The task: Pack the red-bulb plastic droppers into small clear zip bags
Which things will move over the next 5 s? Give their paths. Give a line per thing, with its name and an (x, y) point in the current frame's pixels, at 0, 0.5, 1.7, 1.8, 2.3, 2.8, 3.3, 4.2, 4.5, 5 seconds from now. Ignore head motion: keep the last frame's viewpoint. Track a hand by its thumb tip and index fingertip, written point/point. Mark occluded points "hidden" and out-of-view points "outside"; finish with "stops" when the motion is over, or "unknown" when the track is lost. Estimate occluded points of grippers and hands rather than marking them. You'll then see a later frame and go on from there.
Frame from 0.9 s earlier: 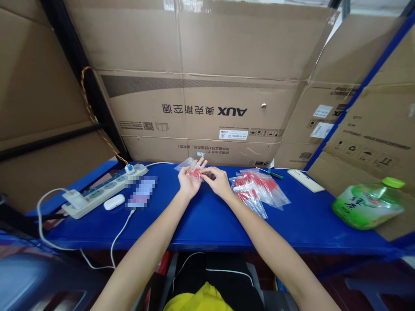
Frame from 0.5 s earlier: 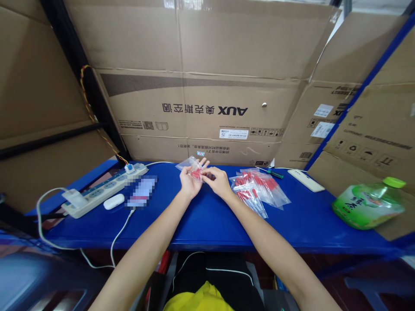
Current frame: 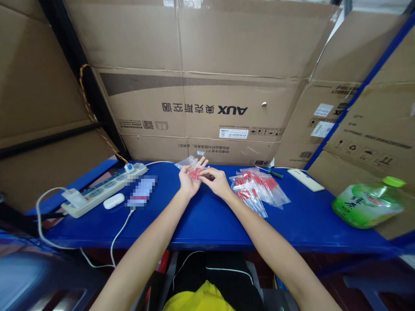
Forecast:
small clear zip bags with red-bulb droppers: (191, 168) (193, 169) (202, 166) (206, 164) (212, 173) (213, 175) (213, 176) (212, 177) (209, 177) (207, 179)
left hand: (193, 165)/(198, 157) (191, 165)/(196, 156) (193, 162)/(204, 166) (192, 161)/(199, 164) (207, 163)/(206, 163) (213, 167)/(212, 164) (215, 171)/(211, 166) (212, 168)/(211, 165) stops
right hand: (200, 177)/(199, 177) (209, 166)/(214, 161) (214, 163)/(213, 166) (219, 159)/(218, 161) (216, 160)/(216, 161) (211, 167)/(213, 163) (212, 167)/(213, 164) (210, 168)/(213, 163) stops

